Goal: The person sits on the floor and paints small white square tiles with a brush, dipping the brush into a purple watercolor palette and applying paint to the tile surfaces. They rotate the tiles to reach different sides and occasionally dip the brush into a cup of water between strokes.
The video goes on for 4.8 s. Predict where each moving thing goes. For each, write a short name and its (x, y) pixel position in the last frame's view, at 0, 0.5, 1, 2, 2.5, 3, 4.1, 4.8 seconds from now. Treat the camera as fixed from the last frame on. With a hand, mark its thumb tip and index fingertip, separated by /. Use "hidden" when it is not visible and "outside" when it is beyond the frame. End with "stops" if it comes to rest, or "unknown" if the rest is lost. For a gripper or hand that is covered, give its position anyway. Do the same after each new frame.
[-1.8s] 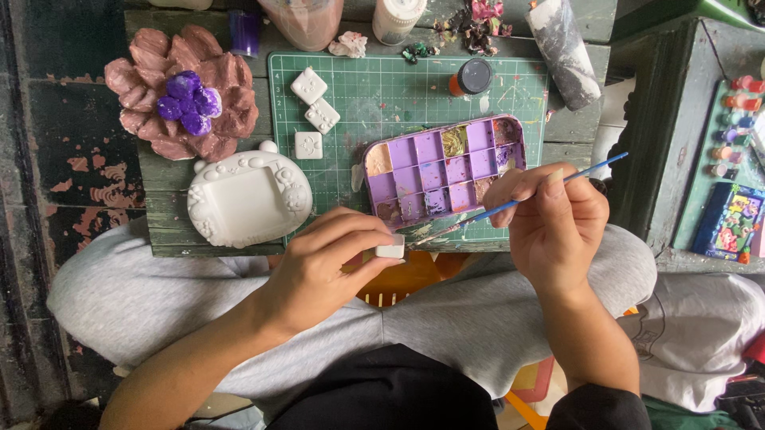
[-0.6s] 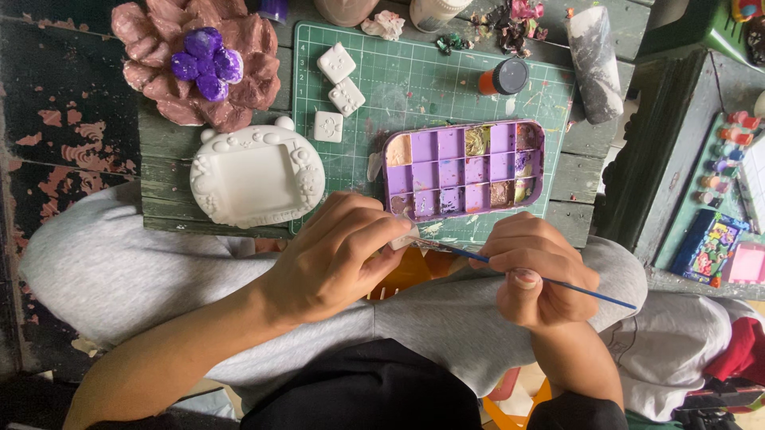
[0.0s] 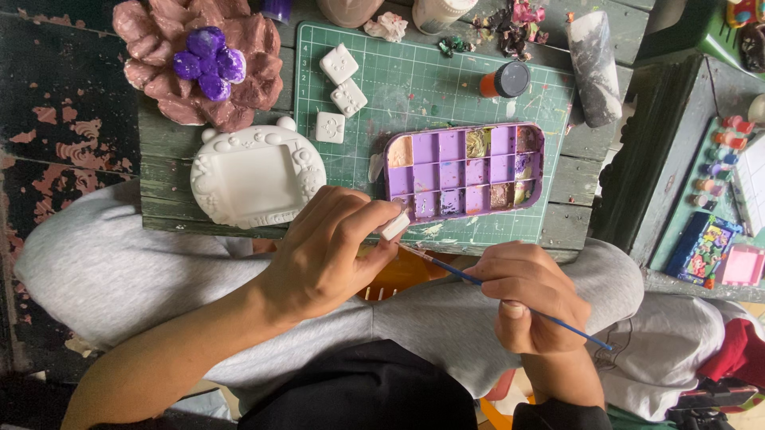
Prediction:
thin blue paintbrush: (503, 295) (514, 276) (509, 284) (496, 300) (498, 289) (515, 278) (518, 277) (496, 203)
left hand: (392, 238)/(391, 203) (394, 231)/(394, 204) (394, 235)/(396, 219) (393, 231)/(395, 219) (392, 234)/(393, 222) (394, 228)/(393, 216) (399, 229)/(391, 214) (404, 253)/(369, 182)
right hand: (506, 289)/(495, 278) (512, 266)/(501, 257) (514, 284)/(493, 266) (489, 292)/(478, 278) (484, 274)/(476, 265) (502, 264)/(493, 255) (511, 266)/(507, 251) (453, 254)/(473, 226)

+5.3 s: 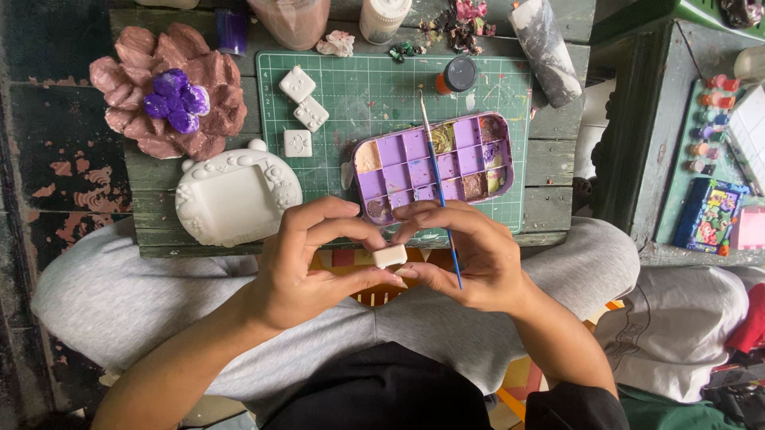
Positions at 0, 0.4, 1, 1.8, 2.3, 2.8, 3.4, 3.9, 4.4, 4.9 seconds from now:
small white square tile: (390, 256) (390, 247) (367, 214) (369, 214) (369, 214) (372, 215) (373, 214) (372, 214) (371, 214) (358, 188)
thin blue paintbrush: (440, 189) (481, 179) (484, 264) (471, 283) (477, 271) (494, 247) (492, 257) (483, 284) (489, 252) outside
left hand: (387, 275)/(347, 207) (388, 265)/(345, 200) (369, 224)/(326, 215) (371, 226)/(332, 217) (371, 229)/(336, 222) (370, 239)/(350, 234) (368, 236)/(347, 236) (371, 234)/(341, 229) (375, 227)/(336, 222) (358, 199)/(326, 181)
right hand: (410, 275)/(417, 219) (438, 254)/(459, 200) (509, 272)/(478, 256) (469, 294)/(453, 272) (496, 266)/(469, 255) (512, 250)/(486, 242) (492, 247)/(472, 239) (479, 270)/(461, 263) (506, 249)/(487, 240) outside

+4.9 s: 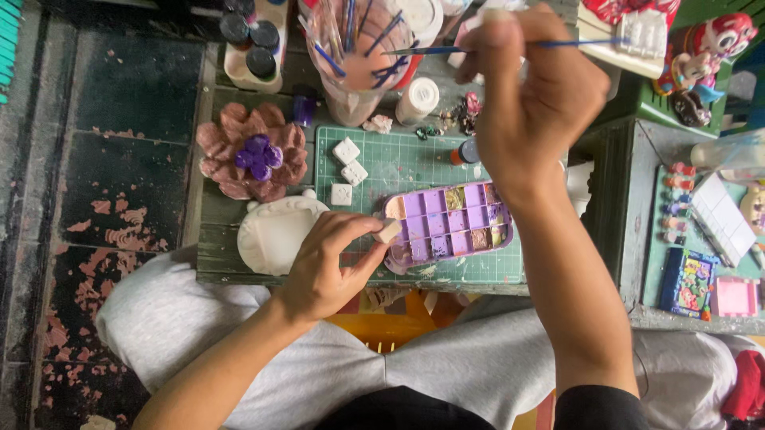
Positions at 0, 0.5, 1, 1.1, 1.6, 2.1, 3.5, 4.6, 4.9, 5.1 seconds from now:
small white square tile: (388, 231) (386, 227) (385, 226) (385, 226) (383, 225) (390, 239) (393, 246) (377, 231) (367, 214) (367, 216)
thin blue paintbrush: (507, 45) (400, 30) (498, 91) (492, 97) (468, 115) (503, 270) (490, 282) (523, 284) (450, 229) (443, 227)
left hand: (385, 241)/(367, 222) (388, 240)/(366, 215) (386, 239)/(366, 215) (386, 240)/(364, 215) (382, 239)/(362, 215) (389, 253)/(354, 218) (392, 259)/(360, 211) (380, 247)/(341, 196) (371, 232)/(331, 180) (372, 232)/(333, 183)
right hand: (500, 29)/(485, 53) (384, 14)/(394, 23) (484, 54)/(472, 73) (483, 62)/(471, 84) (467, 101)/(460, 102) (523, 267)/(501, 262) (502, 275)/(486, 270) (514, 271)/(492, 263) (448, 218)/(448, 222) (441, 217)/(440, 220)

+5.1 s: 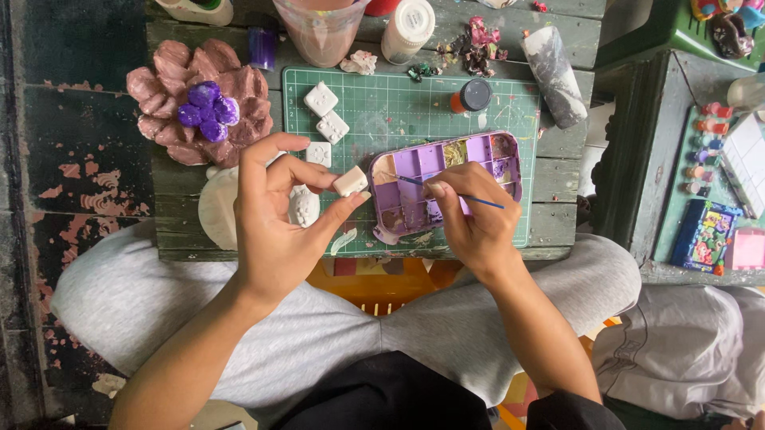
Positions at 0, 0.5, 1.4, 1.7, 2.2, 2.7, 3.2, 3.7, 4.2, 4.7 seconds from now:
small white square tile: (350, 182) (358, 188) (371, 200) (371, 201) (371, 201) (372, 201) (373, 200) (377, 206) stops
thin blue paintbrush: (440, 190) (488, 201) (479, 256) (487, 233) (478, 256) (467, 254) (484, 233) (487, 257) (474, 258) (481, 252)
left hand: (357, 200)/(305, 142) (366, 203)/(317, 148) (371, 216)/(330, 165) (374, 217)/(333, 168) (373, 216)/(332, 169) (372, 219)/(334, 173) (368, 216)/(341, 184) (380, 224)/(335, 162) stops
right hand: (438, 178)/(436, 182) (495, 192)/(477, 191) (484, 252)/(466, 239) (499, 230)/(477, 221) (479, 249)/(464, 239) (473, 250)/(460, 236) (492, 232)/(475, 222) (499, 251)/(482, 240) (467, 249)/(458, 240) (480, 243)/(472, 232)

